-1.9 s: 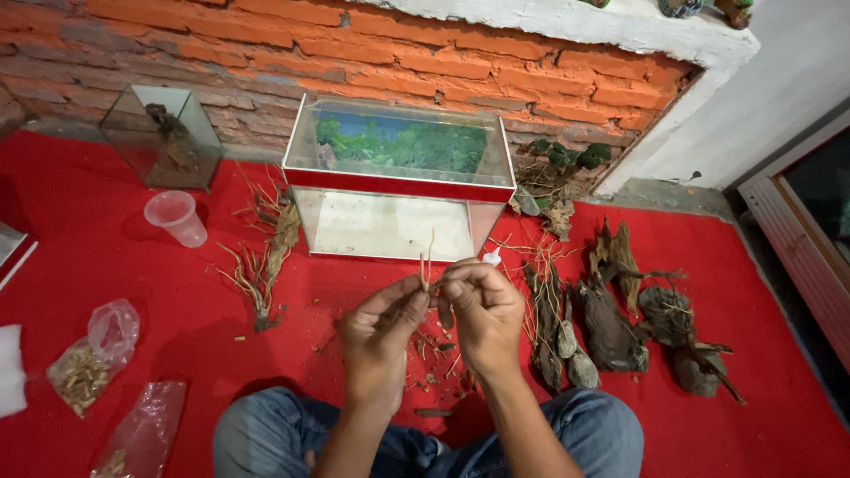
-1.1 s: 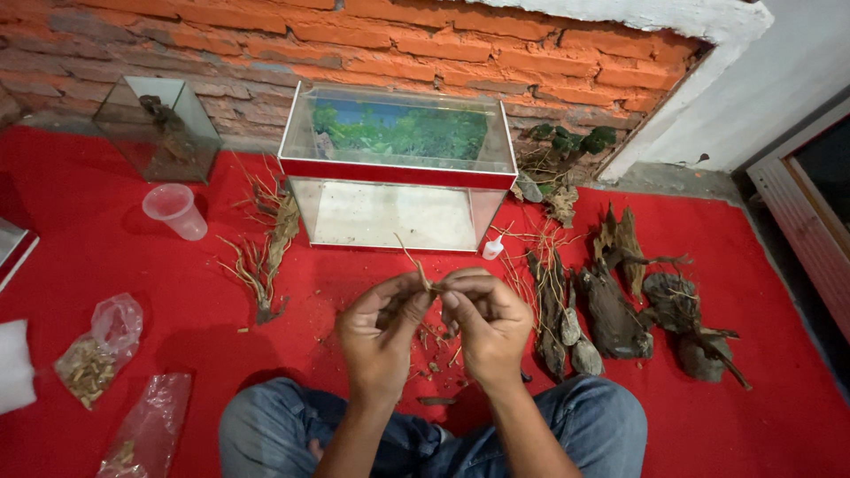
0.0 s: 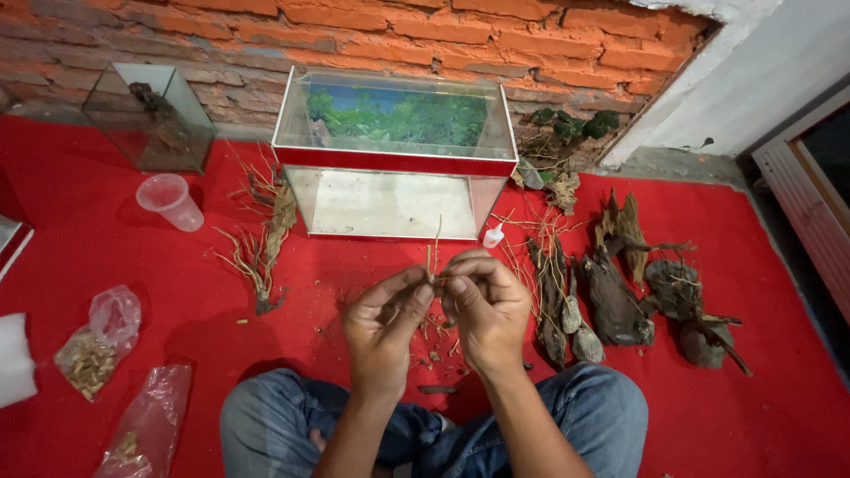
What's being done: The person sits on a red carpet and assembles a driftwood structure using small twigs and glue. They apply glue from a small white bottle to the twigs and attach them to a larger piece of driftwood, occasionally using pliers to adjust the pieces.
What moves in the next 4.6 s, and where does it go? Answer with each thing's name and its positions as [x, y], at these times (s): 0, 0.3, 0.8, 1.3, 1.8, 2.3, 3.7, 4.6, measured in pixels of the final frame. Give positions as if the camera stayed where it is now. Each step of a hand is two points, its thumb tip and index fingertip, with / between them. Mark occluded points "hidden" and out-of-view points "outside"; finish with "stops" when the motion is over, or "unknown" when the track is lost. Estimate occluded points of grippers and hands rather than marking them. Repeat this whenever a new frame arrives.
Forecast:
thin forked twig pieces: [432, 262] [432, 261] [433, 262] [435, 262] [437, 266] [439, 268] [421, 279] [428, 275]
right hand: [451, 278]/[454, 276] [453, 278]/[454, 277] [452, 277]/[453, 275] [450, 274]/[449, 274] [442, 276]/[444, 274] [446, 279]/[443, 278] [428, 298]/[430, 277] [432, 288]/[428, 284]

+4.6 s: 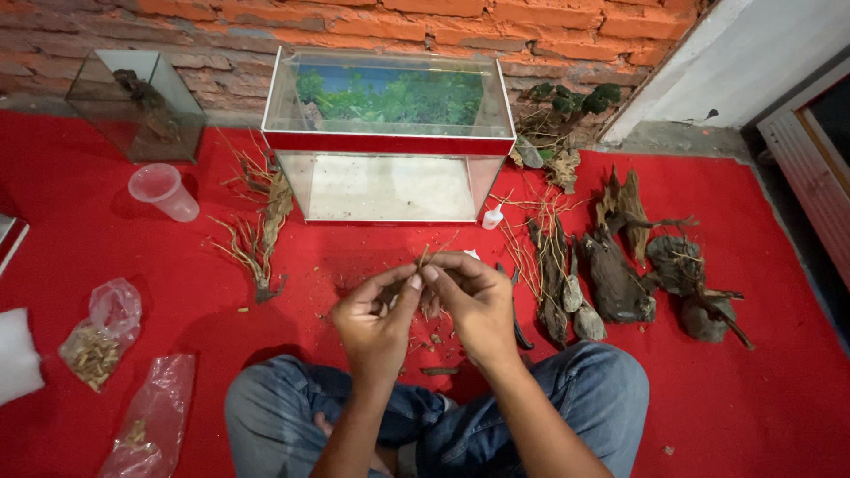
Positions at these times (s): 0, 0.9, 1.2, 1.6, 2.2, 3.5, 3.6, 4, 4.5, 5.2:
thin forked twig pieces: [424, 259] [429, 262] [425, 263] [417, 263] [417, 205] [410, 160] [408, 162] [398, 166] stops
left hand: [419, 282]/[415, 270] [419, 263]/[424, 253] [416, 273]/[414, 259] [407, 258]/[401, 250] [399, 212]/[391, 206] [399, 163]/[379, 123] [397, 172]/[378, 123] [389, 175]/[384, 137] [390, 181]/[382, 125] [391, 186]/[381, 136]
right hand: [428, 271]/[424, 267] [434, 276]/[428, 272] [424, 282]/[422, 277] [422, 285]/[418, 262] [423, 229]/[426, 215] [423, 190]/[425, 175] [425, 190]/[425, 175] [417, 190]/[415, 178] [412, 194]/[412, 180] [410, 193]/[407, 180]

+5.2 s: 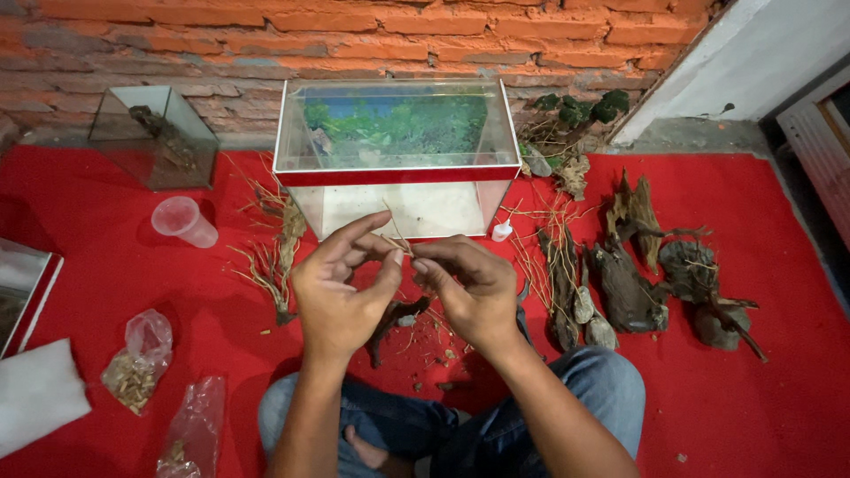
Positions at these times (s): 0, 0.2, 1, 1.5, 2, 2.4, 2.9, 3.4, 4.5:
left hand: [399, 257]/[387, 213] [401, 256]/[387, 216] [400, 251]/[396, 232] [397, 254]/[392, 232] [392, 254]/[386, 231] [398, 258]/[392, 234] stops

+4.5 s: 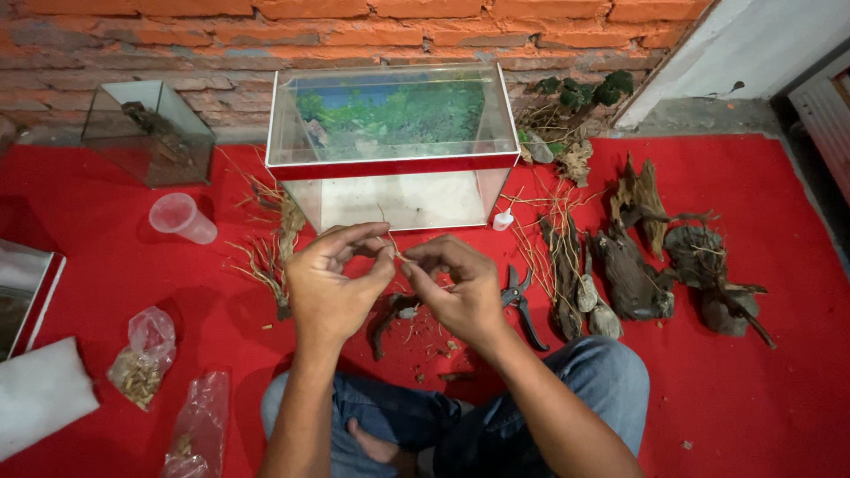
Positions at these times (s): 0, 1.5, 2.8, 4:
thin forked twig pieces: [394, 246] [392, 242] [393, 239] [366, 233]
left hand: [391, 253]/[386, 225] [386, 249]/[376, 218] [391, 245]/[380, 216] [365, 247]/[352, 215]
right hand: [404, 266]/[406, 251] [405, 257]/[400, 253] [405, 257]/[402, 251] [549, 214]/[542, 209]

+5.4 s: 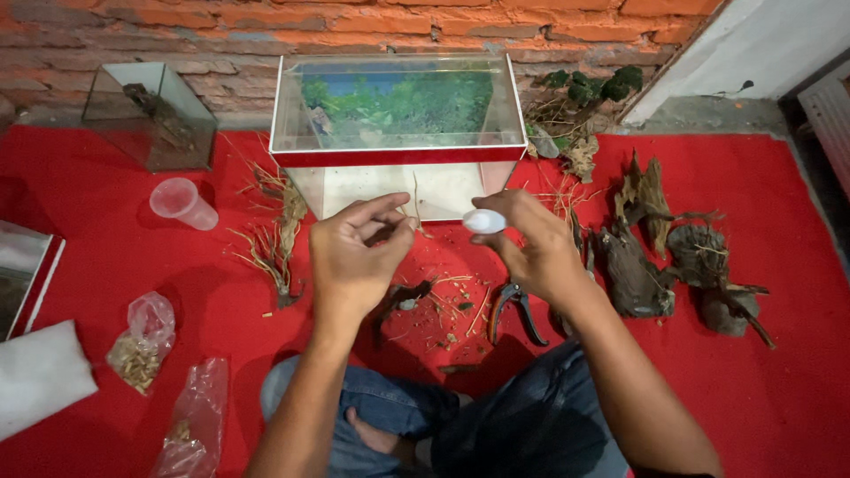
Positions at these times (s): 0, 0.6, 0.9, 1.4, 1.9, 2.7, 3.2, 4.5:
small white glue bottle: [483, 222] [478, 218] [471, 222] [468, 224] [468, 224] [471, 223] [498, 215] [524, 213]
left hand: [411, 226]/[404, 198] [417, 225]/[414, 197] [414, 226]/[411, 195] [414, 227]/[411, 197] [416, 226]/[413, 196] [416, 225]/[413, 196] [416, 225]/[413, 196] [425, 229]/[422, 198]
right hand: [472, 238]/[475, 210] [477, 232]/[475, 204] [471, 234]/[468, 208] [470, 237]/[467, 211] [472, 239]/[469, 212] [473, 238]/[471, 211] [492, 233]/[494, 201] [533, 216]/[514, 199]

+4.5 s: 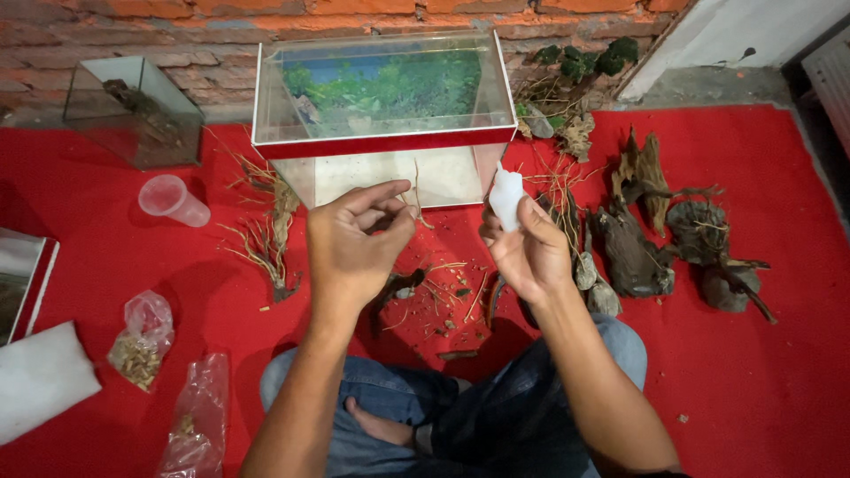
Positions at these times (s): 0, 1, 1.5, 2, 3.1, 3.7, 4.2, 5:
thin forked twig pieces: [417, 207] [410, 205] [414, 203] [407, 205] [414, 208] [434, 200] [432, 207] [433, 214]
small white glue bottle: [506, 198] [477, 236] [476, 235] [476, 239] [476, 239] [476, 239] hidden hidden
left hand: [409, 217]/[405, 186] [401, 213]/[397, 181] [406, 213]/[402, 182] [398, 215]/[394, 182] [409, 214]/[403, 183] [395, 201]/[394, 179] [414, 214]/[410, 193] [421, 224]/[429, 217]
right hand: [523, 199]/[503, 183] [468, 242]/[477, 233] [465, 243]/[474, 230] [479, 249]/[483, 217] [430, 232]/[429, 222] [444, 220]/[444, 215] [437, 229]/[437, 224] [430, 242]/[437, 235]

